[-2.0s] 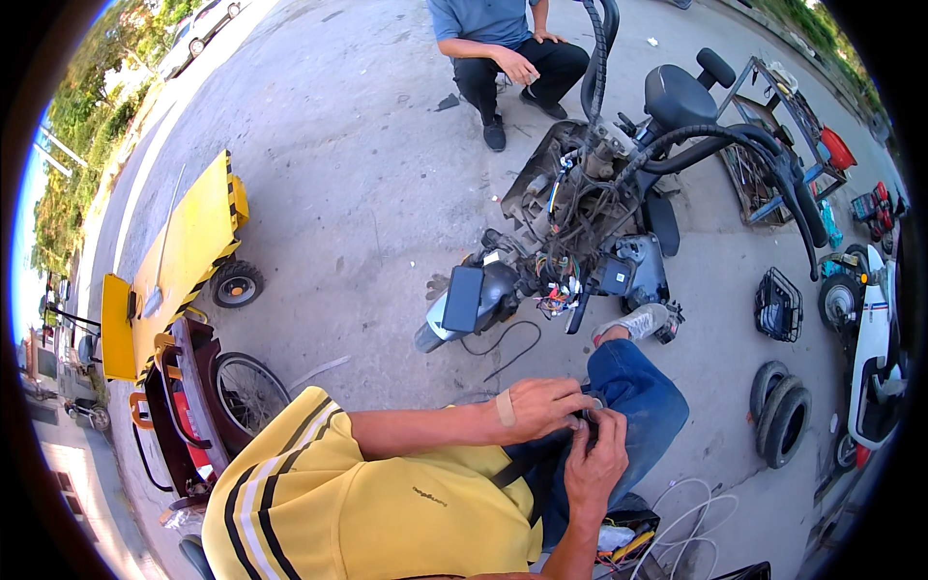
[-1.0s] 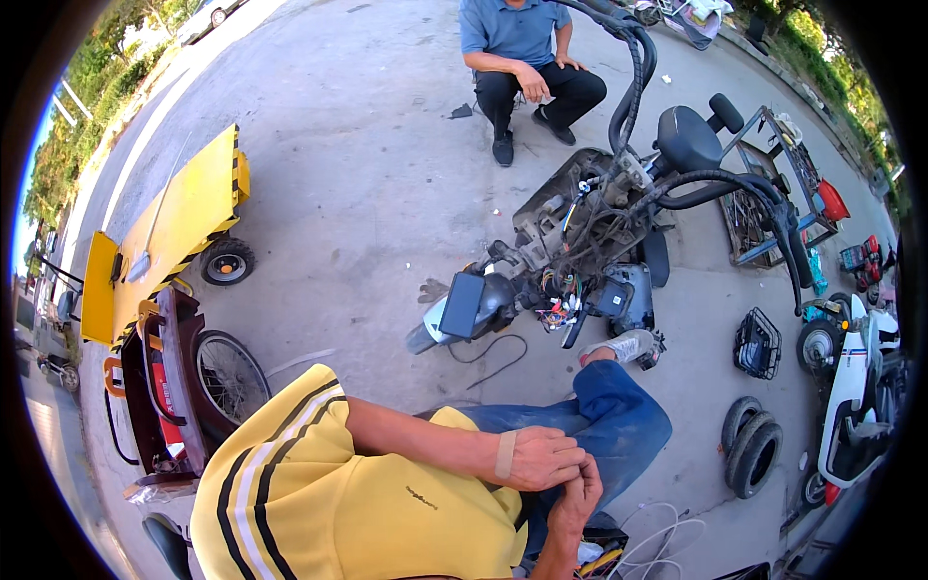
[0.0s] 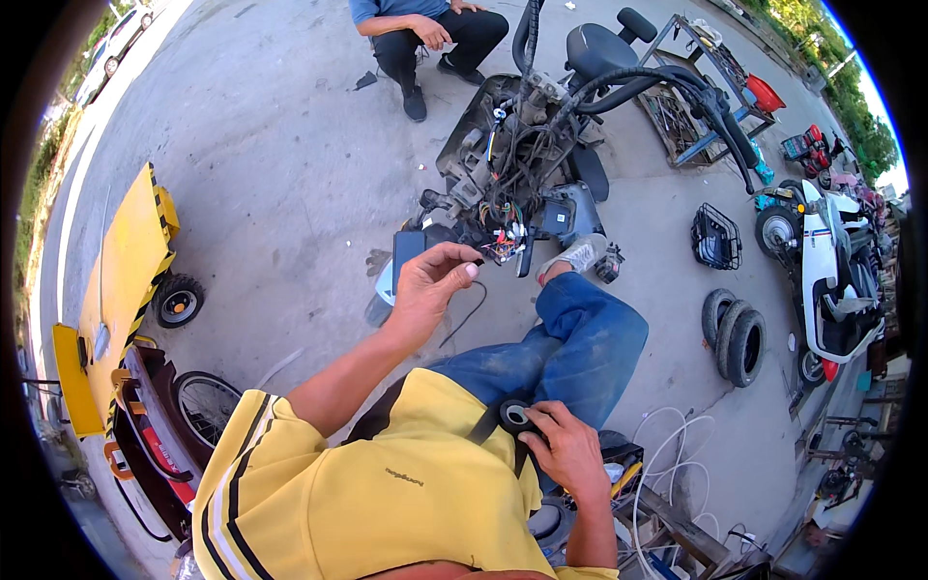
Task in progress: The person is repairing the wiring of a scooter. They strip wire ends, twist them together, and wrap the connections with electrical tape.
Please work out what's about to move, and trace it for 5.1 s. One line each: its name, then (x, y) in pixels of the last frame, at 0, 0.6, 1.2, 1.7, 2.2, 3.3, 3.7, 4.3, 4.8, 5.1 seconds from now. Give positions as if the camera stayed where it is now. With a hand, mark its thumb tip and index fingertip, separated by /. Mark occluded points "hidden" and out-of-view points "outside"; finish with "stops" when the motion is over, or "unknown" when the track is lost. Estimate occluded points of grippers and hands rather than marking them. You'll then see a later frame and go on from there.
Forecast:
short strip of black tape: (478, 262) (480, 190) (479, 183) (476, 187) (482, 185) hidden hidden hidden (491, 172) (483, 172)
black scooter wire bundle: (510, 200) (490, 188) (479, 187) (475, 189) (480, 188) (482, 186) stops
left hand: (474, 270)/(476, 262) (477, 188)/(469, 179) (477, 178)/(468, 175) (471, 181)/(453, 180) (477, 184)/(482, 176) (466, 181)/(476, 174) (471, 179)/(477, 173) (466, 174)/(478, 166) (483, 174)/(486, 156) (480, 171)/(480, 156)
right hand: (529, 434)/(532, 420) (493, 196)/(505, 182) (484, 188)/(488, 184) (482, 190)/(488, 186) (482, 191)/(486, 187) (485, 192)/(487, 184) (487, 189)/(491, 183) (488, 190)/(487, 188) stops

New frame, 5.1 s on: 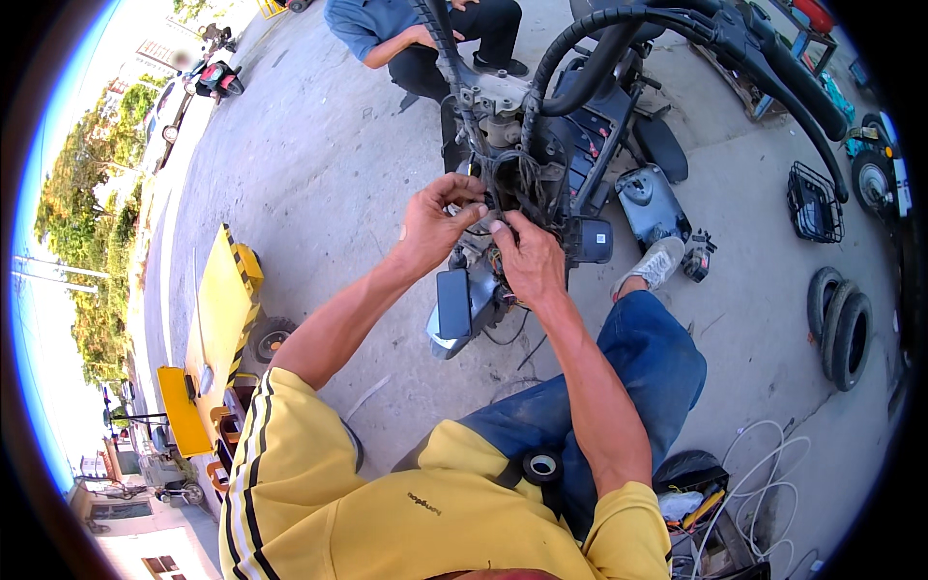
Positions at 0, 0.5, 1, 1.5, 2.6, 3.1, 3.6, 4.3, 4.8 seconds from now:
black scooter wire bundle: (493, 215) (495, 216) (499, 217) (511, 215) (510, 214) (517, 210) (499, 215) stops
left hand: (482, 209)/(480, 190) (481, 211)/(484, 189) (472, 235)/(484, 225) (487, 219)/(485, 209) (477, 200)/(480, 185) (474, 208)/(480, 197) (463, 225)/(475, 211) (464, 217)/(476, 205) (472, 211)/(475, 203)

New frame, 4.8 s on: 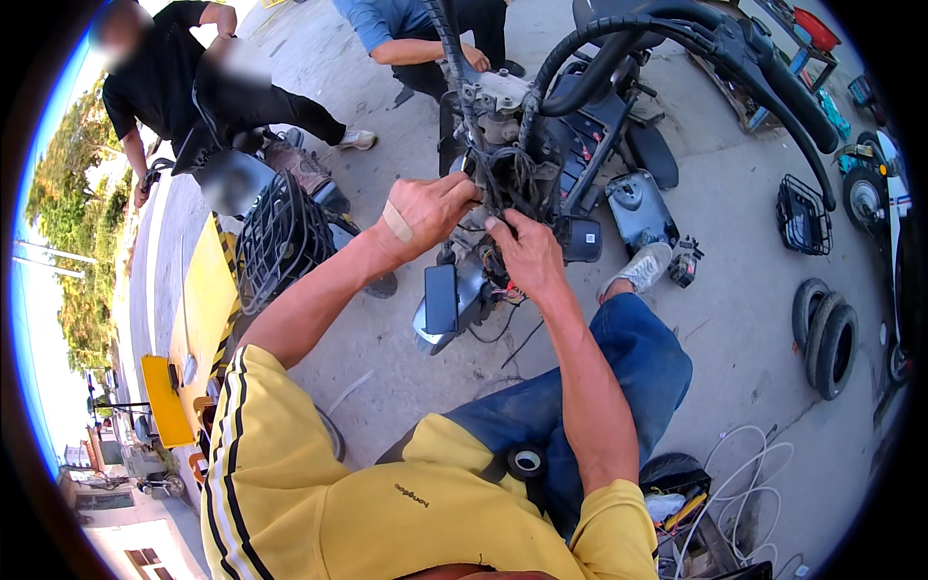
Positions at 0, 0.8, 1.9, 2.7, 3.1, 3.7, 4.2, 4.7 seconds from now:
black scooter wire bundle: (490, 210) (492, 220) (508, 222) stops
left hand: (466, 206)/(470, 198) (469, 210)/(469, 199) (452, 242)/(448, 211) (466, 293)/(427, 277) stops
right hand: (492, 220)/(508, 236) (497, 231)/(500, 223) (538, 422)/(544, 404) (521, 442)/(531, 424) (521, 442)/(530, 423) (520, 442)/(530, 423) (526, 444)/(533, 421) (504, 470)/(518, 439)

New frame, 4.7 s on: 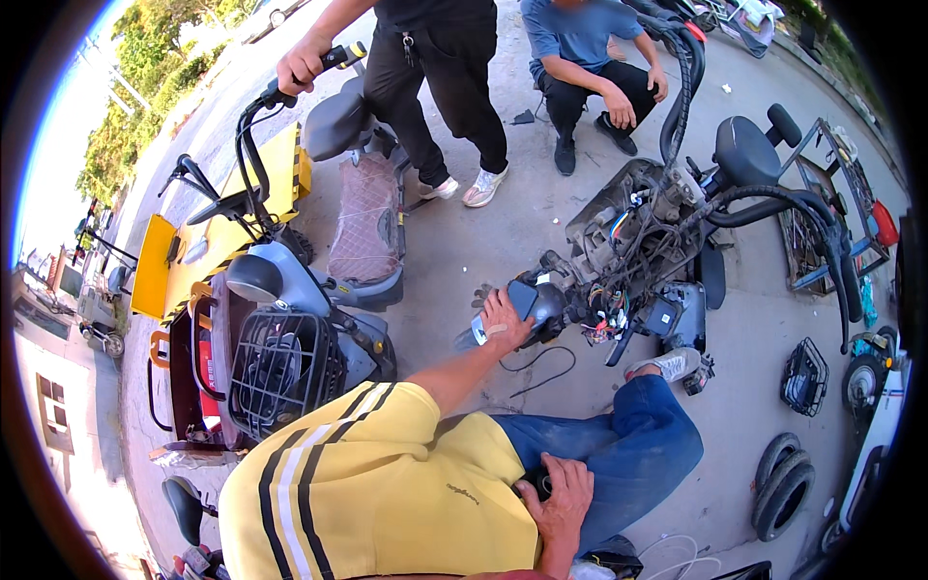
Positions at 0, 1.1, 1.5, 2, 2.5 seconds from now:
black electrical tape roll: (544, 486) (556, 514) (557, 480) (542, 509) (556, 498)
left hand: (528, 320)/(502, 288) (545, 506)/(562, 511) (545, 515)/(561, 523) (526, 509)/(556, 520) (537, 508)/(585, 499)
right hand: (521, 484)/(547, 460) outside outside unknown

